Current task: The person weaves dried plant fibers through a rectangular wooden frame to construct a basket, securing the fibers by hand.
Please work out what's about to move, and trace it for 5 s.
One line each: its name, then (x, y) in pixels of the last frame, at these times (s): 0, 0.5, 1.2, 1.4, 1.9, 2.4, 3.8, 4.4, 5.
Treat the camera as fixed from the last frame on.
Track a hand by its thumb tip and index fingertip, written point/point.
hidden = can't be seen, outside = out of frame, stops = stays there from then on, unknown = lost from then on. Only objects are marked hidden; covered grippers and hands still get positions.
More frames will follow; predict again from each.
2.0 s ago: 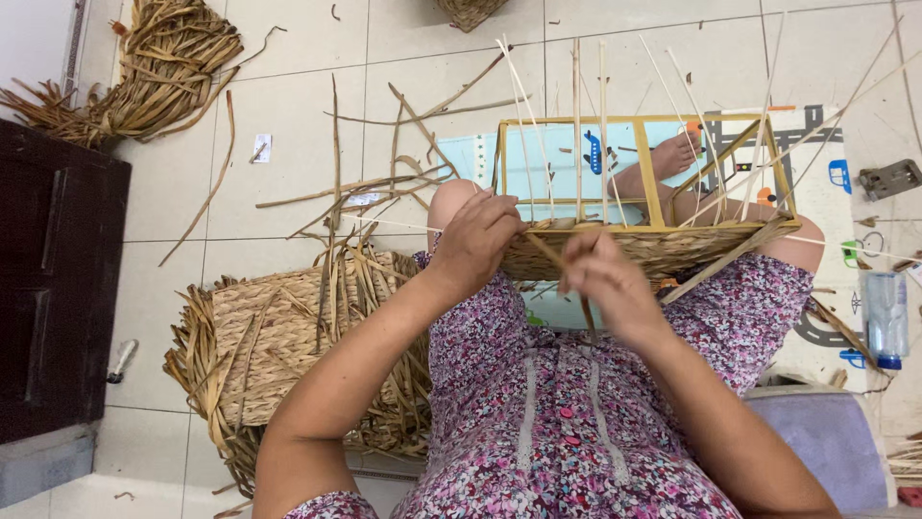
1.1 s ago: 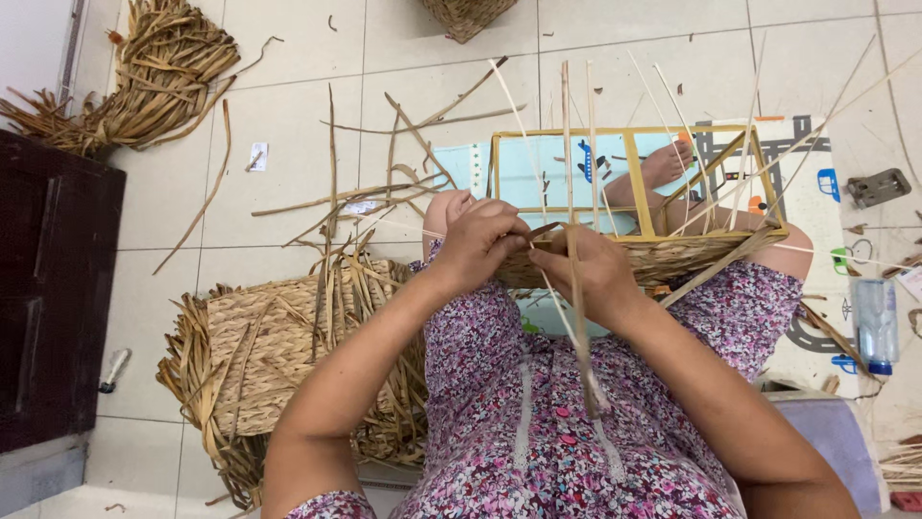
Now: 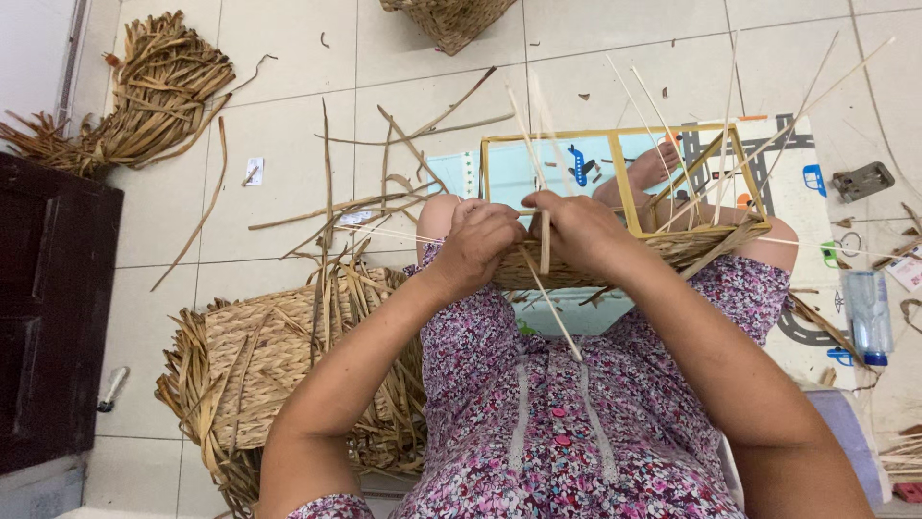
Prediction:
dried brown fiber strand: (546, 234) (545, 214) (529, 297) (548, 299) (551, 280) (671, 139) (532, 201) (531, 206) (521, 297)
right hand: (537, 225)/(528, 206) (545, 256)/(549, 241) (534, 277)/(539, 273) (555, 279)/(554, 276) (540, 273)/(525, 267) (622, 171)/(619, 151) (548, 251)/(546, 229) (534, 252)/(544, 241) (520, 350)/(525, 343)

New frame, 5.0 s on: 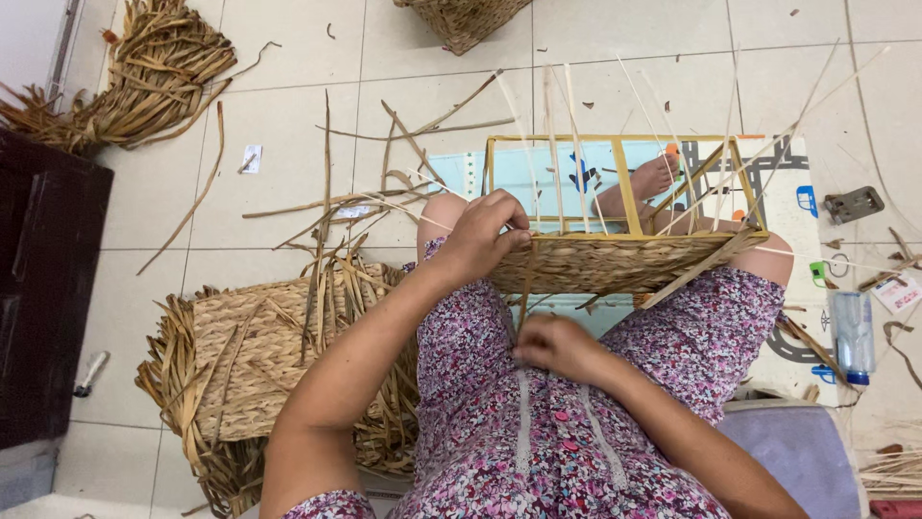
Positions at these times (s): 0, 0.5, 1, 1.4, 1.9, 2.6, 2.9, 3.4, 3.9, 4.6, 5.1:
dried brown fiber strand: (524, 300) (537, 275) (542, 305) (545, 300) (564, 259) (563, 236) (556, 206) (558, 217) (558, 218) (550, 275) (564, 283)
left hand: (526, 237)/(519, 225) (514, 237)/(518, 228) (516, 248)/(517, 239) (517, 249)/(517, 237) (523, 254)/(523, 242) (520, 245)/(531, 241) (523, 242)/(538, 231) (530, 247)/(537, 236) (526, 242)/(531, 234) (521, 252)/(525, 239) (529, 248)/(530, 244)
right hand: (522, 353)/(527, 346) (560, 315)/(563, 300) (619, 341)/(599, 325) (600, 329)/(595, 318) (574, 257)/(551, 256) (549, 233)/(543, 225) (560, 222)/(560, 205) (543, 258)/(550, 249) (542, 260)/(544, 255) (556, 289)/(552, 299) (565, 237)/(549, 252)

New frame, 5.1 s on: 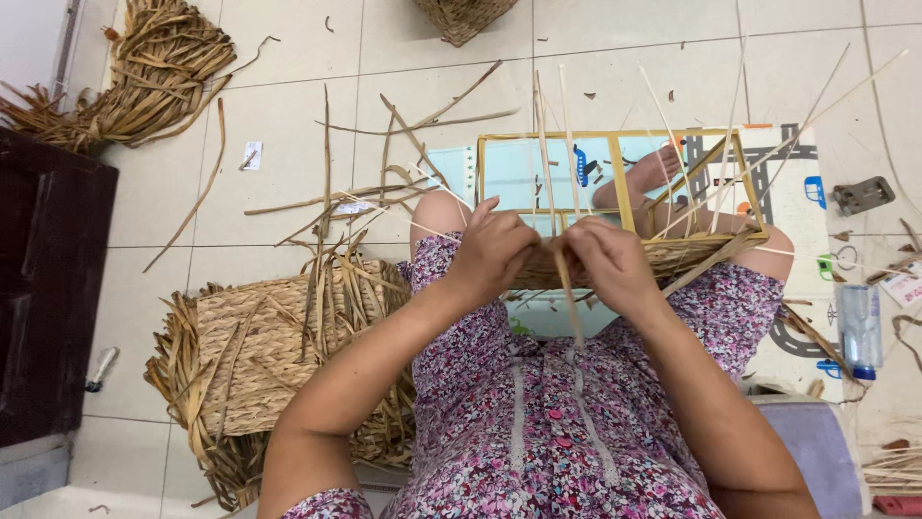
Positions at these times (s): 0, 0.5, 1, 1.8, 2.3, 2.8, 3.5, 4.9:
dried brown fiber strand: (565, 281) (525, 300) (680, 171) (571, 234) (565, 228) (567, 233) (564, 220) (520, 294)
right hand: (566, 235)/(551, 250) (544, 271)/(541, 263) (622, 196)/(614, 178) (556, 231)/(559, 213) (564, 260)/(567, 246) (560, 253)/(558, 244) (557, 255)/(561, 243) (527, 307)/(532, 301)

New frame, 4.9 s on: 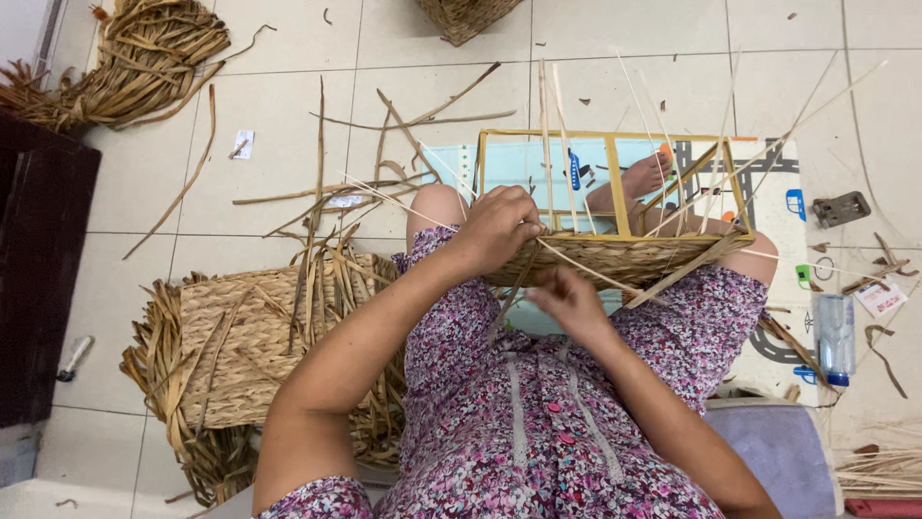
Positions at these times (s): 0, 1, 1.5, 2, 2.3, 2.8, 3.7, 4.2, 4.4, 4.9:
partly woven basket with yellow rectangular frame: (617, 231) (608, 230) (602, 223) (599, 239) (595, 236) (595, 241) (605, 237) (601, 230) (597, 231) (602, 240)
dried brown fiber strand: (514, 293) (548, 275) (559, 232) (595, 159) (552, 238) (530, 244) (542, 226) (544, 214) (541, 212) (549, 210)
left hand: (537, 230)/(530, 229) (521, 213)/(509, 187) (510, 236)/(515, 224) (513, 250)/(513, 243) (510, 243)/(516, 233) (512, 260)/(520, 249) (523, 247)/(527, 237) (525, 241)/(527, 230) stops
right hand: (521, 306)/(526, 300) (565, 291)/(550, 284) (569, 243)/(556, 225) (588, 169)/(580, 138) (554, 208)/(543, 199) (528, 224)/(528, 213) (583, 494)/(554, 465) (562, 401)/(537, 381) (565, 373)/(540, 354) (542, 280)/(537, 253)

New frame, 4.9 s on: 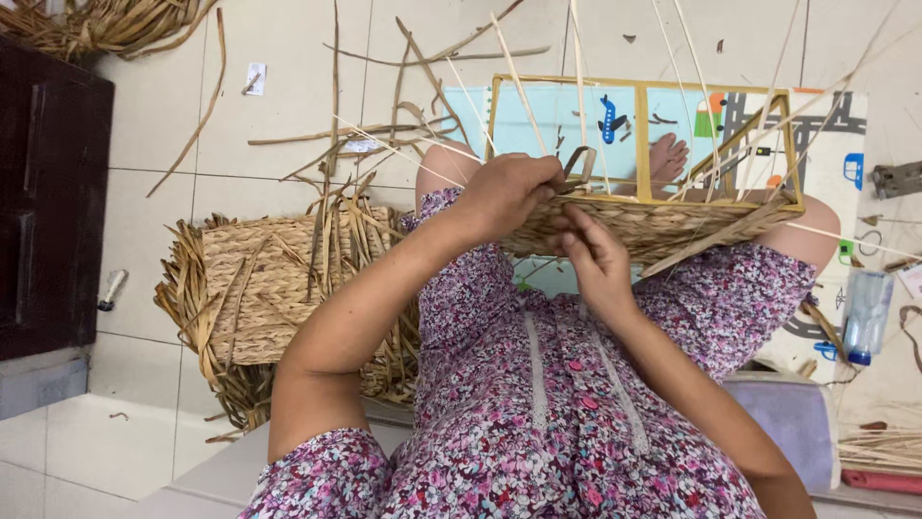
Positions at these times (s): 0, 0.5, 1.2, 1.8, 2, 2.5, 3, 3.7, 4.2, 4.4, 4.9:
dried brown fiber strand: (582, 161) (592, 165) (593, 155) (534, 251) (550, 236) (618, 183) (579, 202) (579, 171) (577, 170) (583, 168) (554, 249)
right hand: (569, 238)/(565, 208) (560, 228)/(564, 197) (561, 204)/(557, 205) (542, 233)/(545, 245) (544, 259)/(546, 272) (630, 198)/(615, 173) (572, 181)/(565, 171) (570, 230)/(563, 208) (561, 210)/(562, 204) (561, 206)/(562, 203) (545, 292)/(547, 284)

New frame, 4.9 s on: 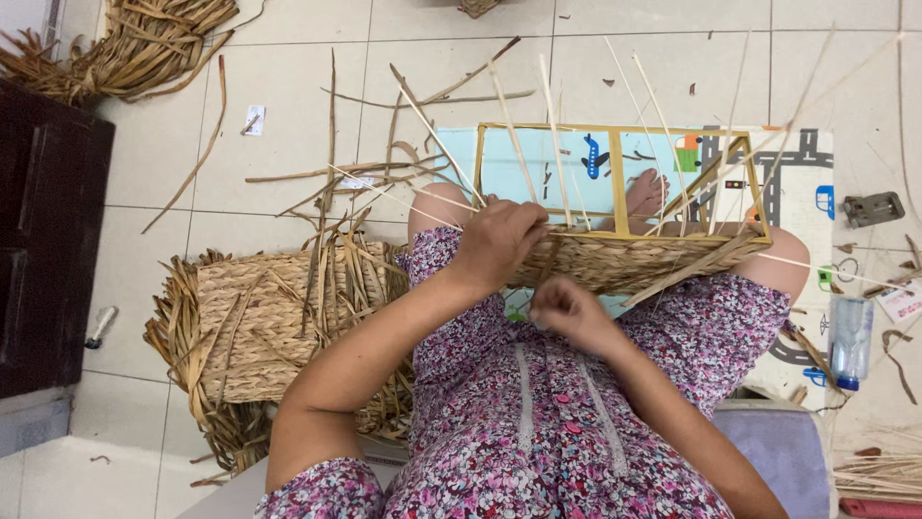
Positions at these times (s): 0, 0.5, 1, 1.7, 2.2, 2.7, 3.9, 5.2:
dried brown fiber strand: (545, 277) (551, 259) (559, 274) (566, 296) (569, 191) (587, 202) (556, 215) (556, 248)
left hand: (545, 230)/(542, 216) (537, 241)/(543, 220) (546, 240)/(545, 230) (543, 237)/(545, 231) (546, 241)/(550, 233) (555, 239)/(559, 231) (551, 248)/(551, 242) (553, 235)/(557, 222)
right hand: (536, 318)/(539, 311) (552, 259)/(559, 256) (575, 264)/(573, 277) (561, 266)/(562, 261) (590, 181)/(578, 167) (565, 255)/(540, 233) (563, 214)/(551, 198) (548, 273)/(540, 273)

